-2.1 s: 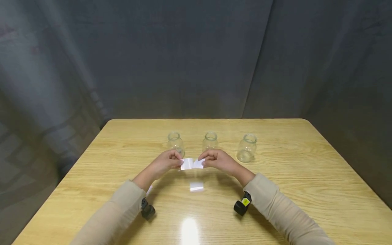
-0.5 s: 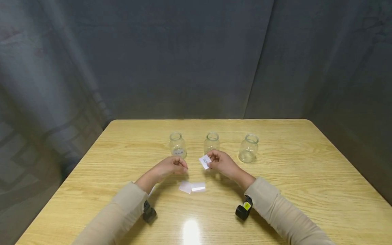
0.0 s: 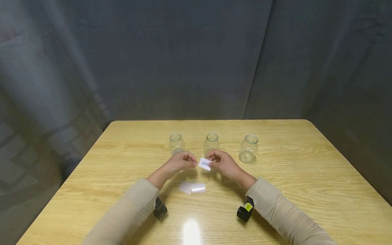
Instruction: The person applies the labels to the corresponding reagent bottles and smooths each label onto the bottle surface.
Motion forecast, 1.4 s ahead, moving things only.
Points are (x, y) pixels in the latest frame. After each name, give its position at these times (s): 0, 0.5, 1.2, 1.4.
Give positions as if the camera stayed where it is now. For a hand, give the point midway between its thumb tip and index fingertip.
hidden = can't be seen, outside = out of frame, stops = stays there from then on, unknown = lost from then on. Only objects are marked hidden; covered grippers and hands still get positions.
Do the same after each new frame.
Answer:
white handwritten adhesive label: (205, 164) (207, 162) (212, 158) (212, 157)
left hand: (198, 165) (204, 162) (209, 161) (210, 159)
right hand: (210, 163) (211, 159) (218, 157) (219, 157)

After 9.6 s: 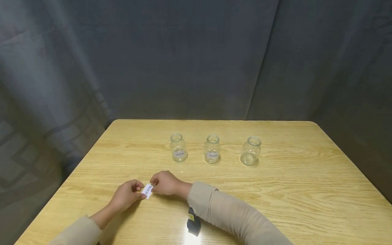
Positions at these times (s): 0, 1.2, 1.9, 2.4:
white handwritten adhesive label: (147, 191) (149, 188) (157, 181) (164, 173)
left hand: (145, 195) (148, 189) (157, 180) (164, 173)
right hand: (152, 190) (155, 186) (162, 177) (169, 171)

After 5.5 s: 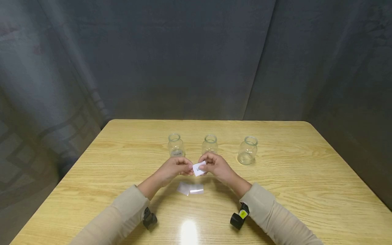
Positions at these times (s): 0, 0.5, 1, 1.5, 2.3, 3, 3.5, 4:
white handwritten adhesive label: (200, 168) (198, 166) (198, 167) (200, 168) (201, 170) (208, 169) (220, 169) (223, 170)
white label backing paper: hidden hidden hidden hidden (199, 172) (202, 173) (211, 177) (217, 181)
left hand: (195, 169) (193, 167) (199, 167) (199, 169) (198, 169) (201, 170) (209, 175) (219, 177)
right hand: (201, 167) (206, 164) (199, 170) (201, 170) (205, 170) (216, 167) (223, 166) (227, 167)

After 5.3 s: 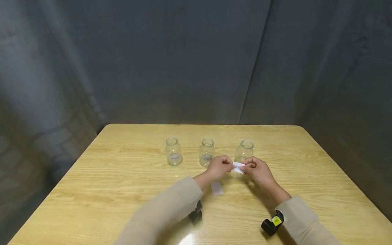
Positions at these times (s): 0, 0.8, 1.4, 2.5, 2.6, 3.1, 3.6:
white handwritten adhesive label: (238, 167) (245, 164) stops
left hand: (237, 168) (244, 166) (245, 165) (243, 160) stops
right hand: (245, 167) (254, 163) (254, 161) (254, 157) stops

